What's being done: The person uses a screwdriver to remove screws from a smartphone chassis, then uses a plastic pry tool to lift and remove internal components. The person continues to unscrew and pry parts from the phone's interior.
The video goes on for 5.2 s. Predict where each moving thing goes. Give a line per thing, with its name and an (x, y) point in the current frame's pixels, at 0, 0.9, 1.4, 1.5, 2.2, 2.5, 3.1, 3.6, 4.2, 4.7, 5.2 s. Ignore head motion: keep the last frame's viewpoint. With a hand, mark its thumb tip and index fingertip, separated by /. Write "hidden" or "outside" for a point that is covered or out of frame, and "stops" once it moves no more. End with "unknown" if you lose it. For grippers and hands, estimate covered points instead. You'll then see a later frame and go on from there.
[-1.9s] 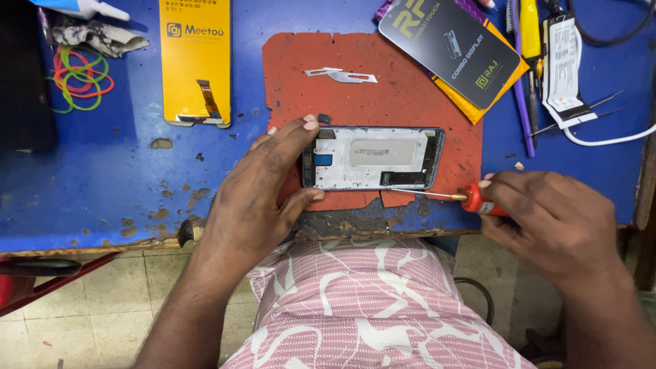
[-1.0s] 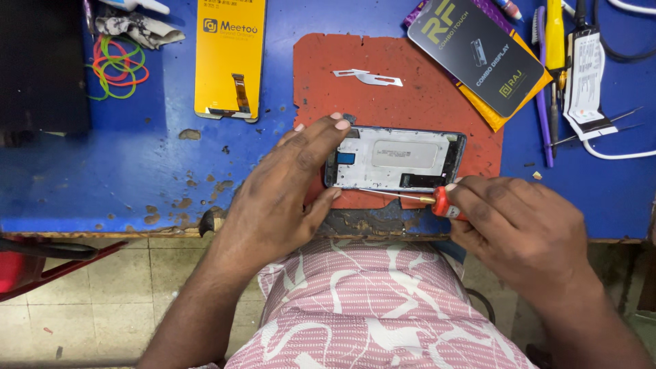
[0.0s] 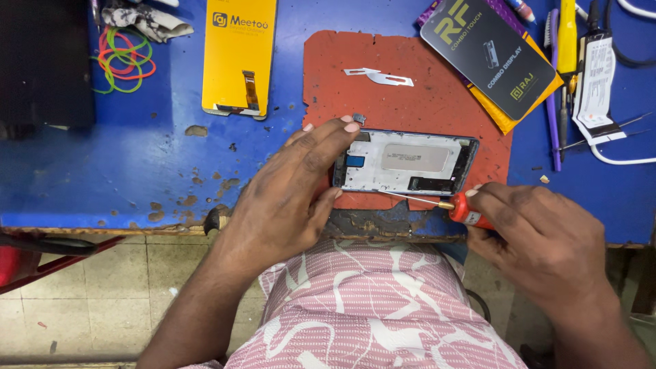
smartphone chassis: (405, 163) (403, 161) (399, 167) (400, 166) (397, 167) (402, 159) (384, 130) (380, 132) (379, 137) stops
red electric screwdriver tool: (469, 211) (467, 211) (438, 222) (432, 220) (434, 223) (435, 229) (429, 239) (424, 231) (417, 227) (415, 229) (421, 229)
left hand: (336, 192)/(351, 125) (335, 191)/(346, 124) (329, 200)/(355, 128) (325, 200)/(352, 128) (326, 201)/(351, 123) (339, 205)/(344, 124) (364, 210)/(335, 146) (363, 216)/(334, 147) (373, 220)/(336, 144) stops
right hand: (465, 225)/(476, 196) (468, 223)/(474, 199) (433, 234)/(443, 207) (433, 234)/(443, 206) (433, 239)/(439, 209) (434, 247)/(445, 210) (421, 259)/(441, 216) (416, 248)/(434, 209) (411, 244)/(423, 205) (410, 247)/(422, 206) (415, 245)/(427, 201)

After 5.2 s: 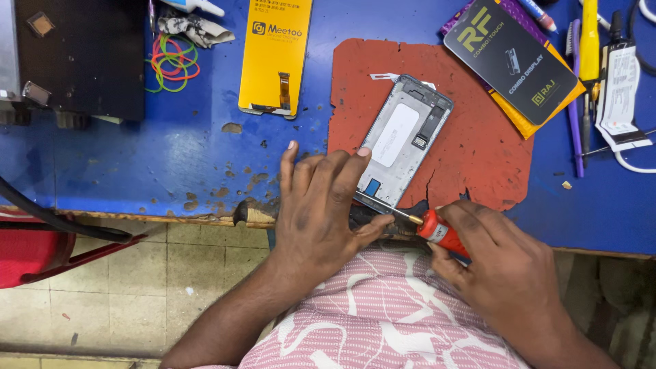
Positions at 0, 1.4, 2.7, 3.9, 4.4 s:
smartphone chassis: (401, 144) (439, 168) (434, 165) (434, 163) (447, 169)
red electric screwdriver tool: (441, 233) outside stops
purple toothbrush: (574, 107) (628, 87) (487, 153) (512, 202) (441, 202)
left hand: (393, 223)/(363, 151) (393, 203)/(405, 190) (392, 205)/(410, 180) (397, 197)/(407, 177) (411, 188)/(411, 134)
right hand: (436, 248)/(448, 204) (616, 112)/(634, 88) (504, 178)/(477, 149) (540, 233)/(527, 205) (465, 231)/(452, 216)

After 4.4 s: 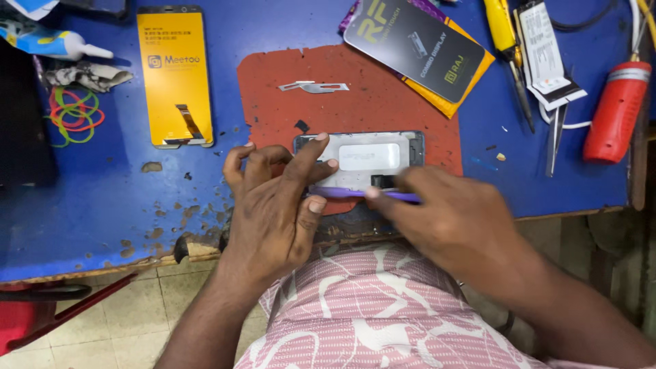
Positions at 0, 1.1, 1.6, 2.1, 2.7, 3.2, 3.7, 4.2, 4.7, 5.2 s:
smartphone chassis: (359, 164) (351, 162) (346, 163) (345, 162) (335, 166) (328, 170) (332, 170) (345, 163) (351, 164) (353, 161)
purple toothbrush: (374, 194) (401, 169) (378, 183) (459, 175) (373, 190) (356, 152) (356, 139) (464, 147) (437, 143) (362, 109)
left hand: (327, 190)/(322, 132) (307, 207)/(280, 130) (292, 201)/(277, 127) (290, 199)/(274, 127) (295, 209)/(261, 123) (313, 205)/(251, 112) (314, 205)/(254, 109) (308, 206)/(285, 136) (307, 207)/(313, 182) (321, 208)/(322, 174)
right hand: (408, 218)/(394, 205) (396, 178)/(388, 168) (399, 204)/(368, 184) (491, 198)/(461, 172) (411, 212)/(380, 195) (349, 163)/(336, 149) (367, 157)/(360, 143) (494, 176)/(482, 153) (461, 175)/(439, 152) (368, 140)/(345, 124)

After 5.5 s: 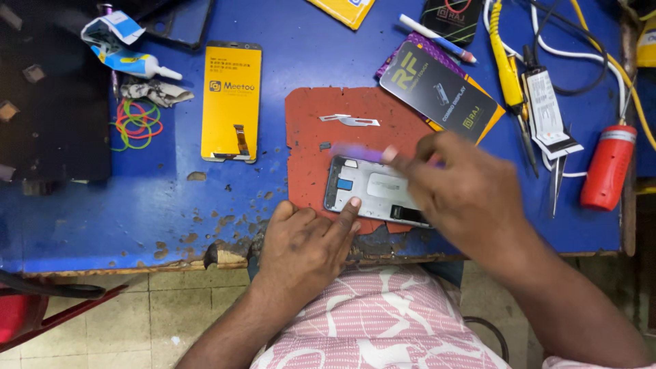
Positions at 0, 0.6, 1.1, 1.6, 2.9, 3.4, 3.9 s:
purple toothbrush: (395, 158) (434, 179) (469, 198) (464, 229) (415, 222) (494, 197) (456, 169)
left hand: (353, 228)/(355, 201) (357, 222)/(355, 200) (360, 218)/(358, 200) (361, 219)/(361, 202) (336, 231)/(356, 193) (304, 271)/(318, 256) (247, 270)/(267, 263)
right hand: (400, 172)/(385, 158) (446, 198)/(428, 175) (493, 230)/(484, 206) (489, 250)/(478, 226) (448, 259)/(429, 232) (508, 211)/(514, 194) (461, 187)/(462, 182)

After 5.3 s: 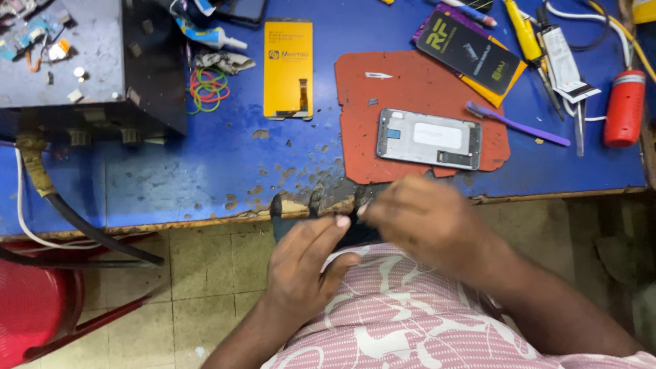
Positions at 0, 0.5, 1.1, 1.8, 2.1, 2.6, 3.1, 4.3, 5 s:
smartphone chassis: (428, 139) (428, 139) (422, 132) (424, 119) (424, 121) (436, 118) (439, 119) (438, 116) (432, 119)
curved scalpel blade: hidden (422, 206) (487, 157) (402, 122) (397, 119) hidden hidden hidden hidden
left hand: (352, 255)/(340, 230) (414, 216)/(418, 202) (402, 154)/(400, 84) (401, 149)/(374, 72) (405, 145)/(375, 71) (407, 144)/(376, 71) (407, 144)/(378, 70) (394, 146)/(387, 76) (401, 127)/(394, 62)
right hand: (381, 229)/(374, 216) (447, 204)/(448, 188) (509, 146)/(512, 130) (428, 107)/(423, 97) (412, 106)/(410, 95) (411, 113)/(409, 101) (412, 120)/(411, 108) (411, 147)/(406, 133) (456, 103)/(461, 96)

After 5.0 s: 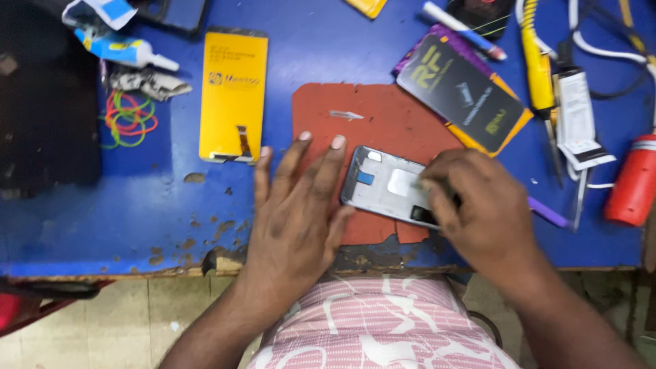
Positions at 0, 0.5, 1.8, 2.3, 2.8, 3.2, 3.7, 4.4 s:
smartphone chassis: (398, 189) (391, 207) (380, 211) stops
left hand: (349, 207)/(338, 140) (360, 183)/(371, 122) (377, 281)/(380, 223) stops
right hand: (426, 184)/(434, 178) (425, 210)/(430, 199) (369, 163)/(372, 154) stops

